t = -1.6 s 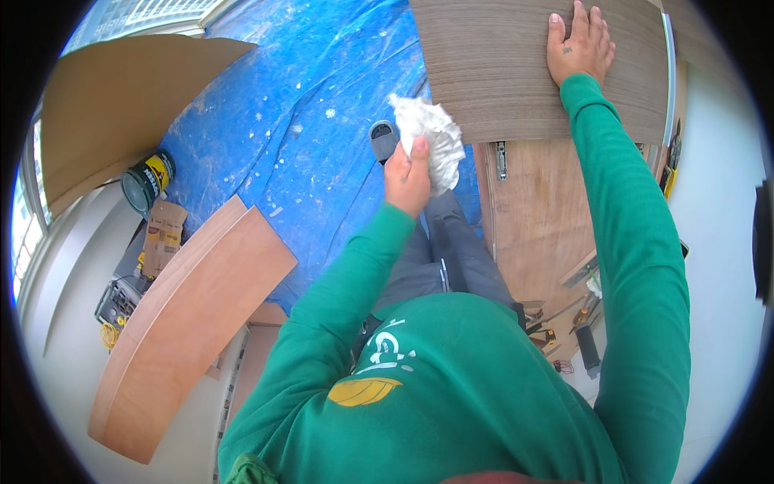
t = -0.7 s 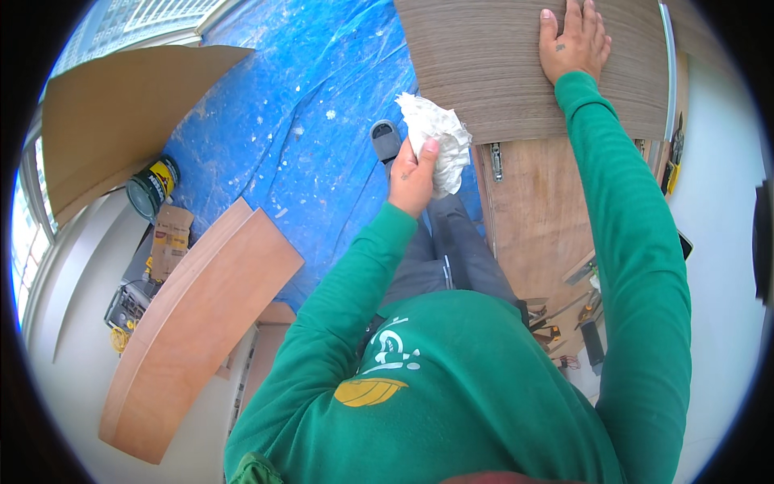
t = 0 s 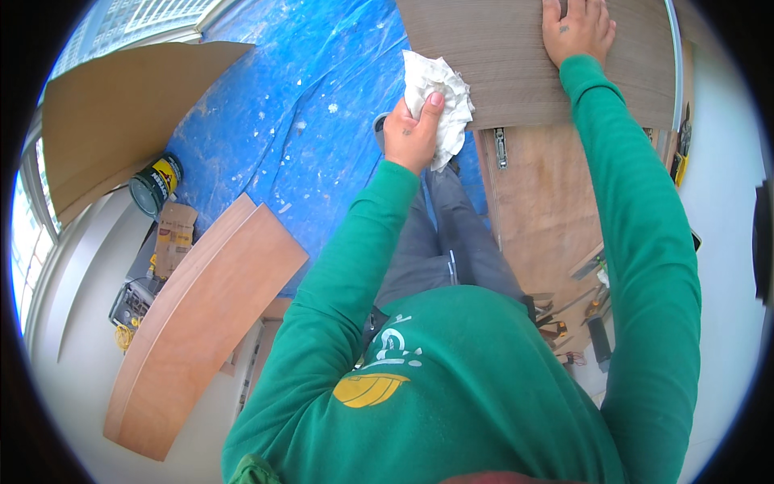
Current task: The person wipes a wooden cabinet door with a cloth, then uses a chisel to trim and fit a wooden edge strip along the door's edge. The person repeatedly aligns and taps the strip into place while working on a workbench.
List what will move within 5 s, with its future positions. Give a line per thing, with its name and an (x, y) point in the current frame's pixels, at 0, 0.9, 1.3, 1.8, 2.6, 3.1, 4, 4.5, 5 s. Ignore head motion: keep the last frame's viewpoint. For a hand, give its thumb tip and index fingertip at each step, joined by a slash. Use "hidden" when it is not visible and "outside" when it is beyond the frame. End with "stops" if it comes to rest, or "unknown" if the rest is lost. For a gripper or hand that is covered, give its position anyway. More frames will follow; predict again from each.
crumpled white cloth: (439, 104) (441, 130) (399, 136) (429, 65) (427, 21) (429, 84) (433, 94) (435, 100) (426, 151)
left hand: (437, 95)/(433, 91) (443, 130)/(445, 127) (393, 134)/(402, 125) (431, 61)/(423, 54) (414, 4)/(398, 11) (435, 86)/(428, 75) outside (448, 104)/(437, 93) (427, 154)/(432, 144)

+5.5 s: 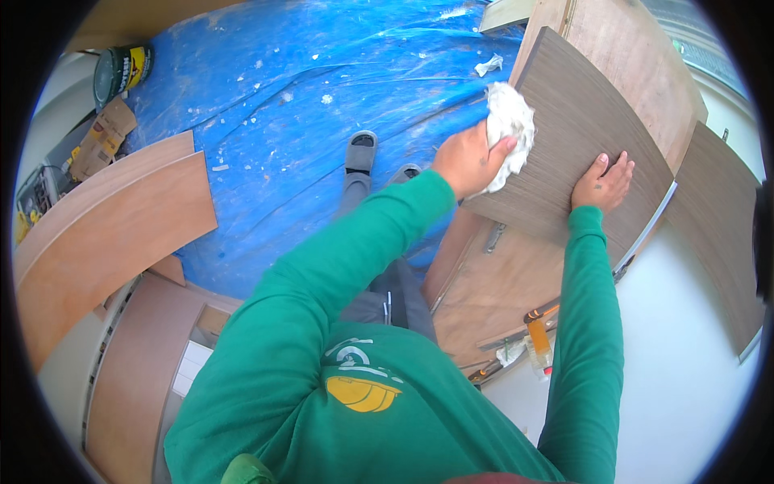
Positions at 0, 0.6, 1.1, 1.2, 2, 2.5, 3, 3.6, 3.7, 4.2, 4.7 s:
crumpled white cloth: (509, 131) (544, 43) (491, 166) (489, 170) (478, 193) (403, 248) (394, 241) (270, 225) (258, 231) (319, 144) (586, 258)
left hand: (513, 141)/(500, 128) (559, 28)/(530, 30) (500, 165)/(494, 167) (498, 175)/(487, 175) (483, 201)/(476, 195) (409, 256)/(396, 251) (396, 257)/(382, 245) (276, 227)/(262, 222) (265, 228)/(251, 225) (322, 148)/(316, 131) (595, 242)/(580, 246)

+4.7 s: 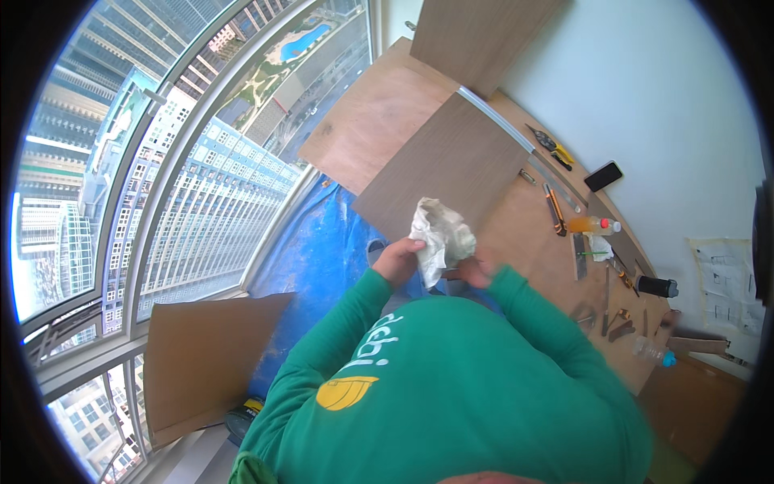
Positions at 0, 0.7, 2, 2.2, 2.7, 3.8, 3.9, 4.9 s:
crumpled white cloth: (441, 237) (500, 313) (501, 329) (499, 325) (495, 327) (584, 249) (627, 205) (626, 74)
wood-grain cabinet door with white back and hinges: (445, 173) (444, 176) (467, 191) (468, 169) (488, 116) (513, 79) (519, 80) (520, 88)
left hand: (420, 243)/(444, 233) (355, 201)/(348, 203) (425, 221)/(423, 229) (432, 186)/(428, 200) (483, 104)/(472, 110) (518, 5)/outside (511, 2)/outside (513, 4)/(499, 4)
right hand: (461, 245)/(439, 239) (510, 327)/(509, 317) (498, 345)/(497, 349) (497, 340)/(498, 346) (494, 337)/(496, 341) (610, 261)/(604, 246) (651, 216)/(650, 205) (614, 63)/(622, 68)

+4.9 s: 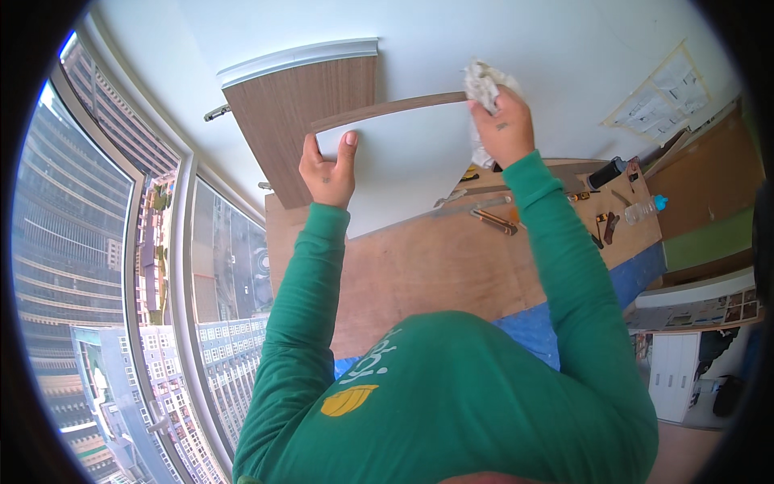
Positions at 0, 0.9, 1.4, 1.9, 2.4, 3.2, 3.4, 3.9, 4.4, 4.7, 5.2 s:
crumpled white cloth: (486, 102) (491, 93) (497, 95) (517, 99) (505, 96) (504, 91) (478, 86) (383, 92) (435, 82) (327, 107) (460, 80)
wood-grain cabinet door with white back and hinges: (397, 166) (399, 162) (399, 157) (405, 159) (405, 158) (405, 156) (401, 155) (390, 158) (386, 151) (385, 160) (388, 149)
left hand: (350, 131)/(334, 134) (348, 128)/(336, 140) (344, 132)/(334, 133) (347, 133)/(336, 143) (351, 127)/(337, 145) (356, 125)/(341, 146) (354, 123)/(340, 144) (334, 133)/(337, 143) (322, 123)/(341, 137) stops
right hand: (470, 101)/(478, 95) (472, 104)/(474, 87) (489, 101)/(494, 86) (515, 103)/(516, 85) (506, 102)/(508, 89) (507, 94)/(512, 82) (483, 100)/(488, 86) (391, 108)/(396, 97) (431, 95)/(441, 86) (340, 111)/(350, 98) (456, 91)/(464, 83)

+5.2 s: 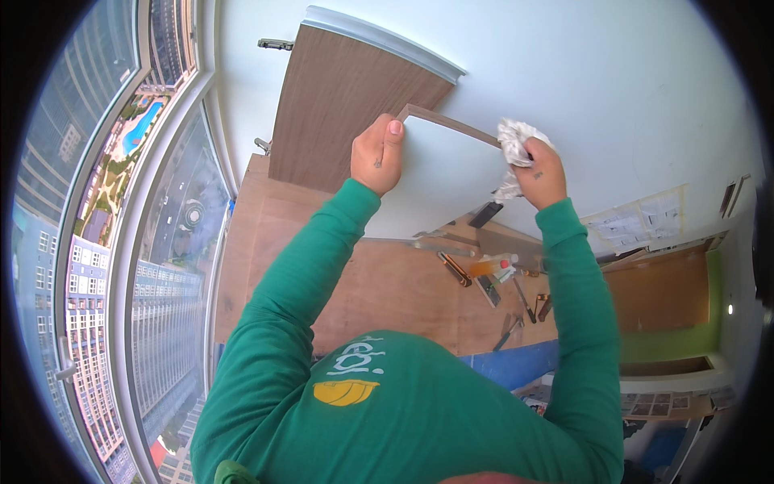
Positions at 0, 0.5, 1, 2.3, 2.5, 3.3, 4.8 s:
crumpled white cloth: (518, 150) (479, 136) (562, 186) (527, 232) (540, 234) (520, 232) (459, 306)
wood-grain cabinet door with white back and hinges: (438, 178) (435, 184) (452, 200) (463, 211) (452, 203) (445, 205) (394, 191)
left hand: (397, 121)/(395, 140) (393, 126)/(391, 147) (397, 159)/(394, 164) (391, 170)/(387, 166) (381, 170)/(377, 169) (379, 174)/(379, 168) (377, 131)/(375, 108)
right hand: (509, 156)/(519, 154) (481, 152)/(488, 145) (560, 181)/(564, 176) (545, 221)/(549, 217) (559, 231)/(558, 224) (541, 221)/(538, 216) (469, 324)/(467, 327)

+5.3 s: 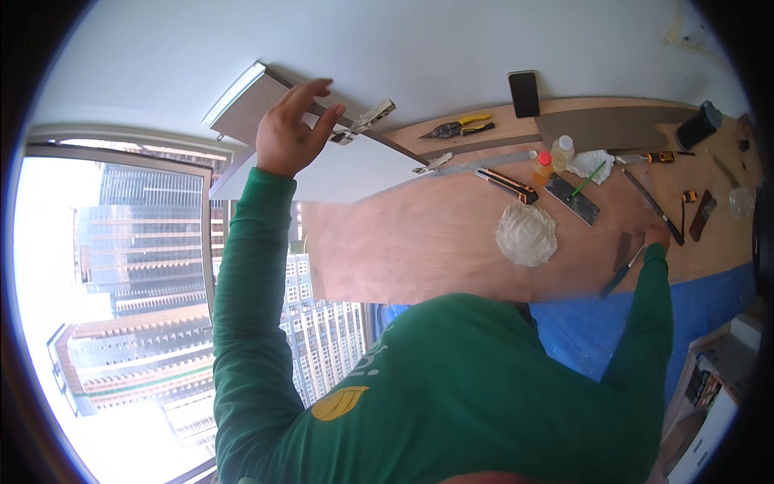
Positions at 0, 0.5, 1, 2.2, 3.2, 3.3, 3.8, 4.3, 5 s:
wood-grain cabinet door with white back and hinges: (327, 163) (333, 151) (334, 152) (304, 210) (320, 219) stops
long dark flat chisel: (654, 206) (651, 201) (653, 203) (618, 276) (304, 176) (297, 175) (297, 168) (308, 168) (336, 158)
left hand: (338, 107)/(321, 78) (315, 111)/(307, 92) (321, 112)/(312, 88) (307, 171)/(266, 170) (248, 146)/(272, 153) (249, 147)/(272, 151) (250, 149)/(271, 156) (249, 157)/(268, 160) (254, 156)/(271, 153)
right hand: (653, 224)/(659, 219) (662, 221)/(671, 217) (658, 227)/(662, 222) (643, 251)/(634, 261) (366, 143)/(416, 153) (358, 146)/(411, 150) (362, 145)/(420, 136) (366, 147)/(418, 139) (391, 126)/(434, 132)

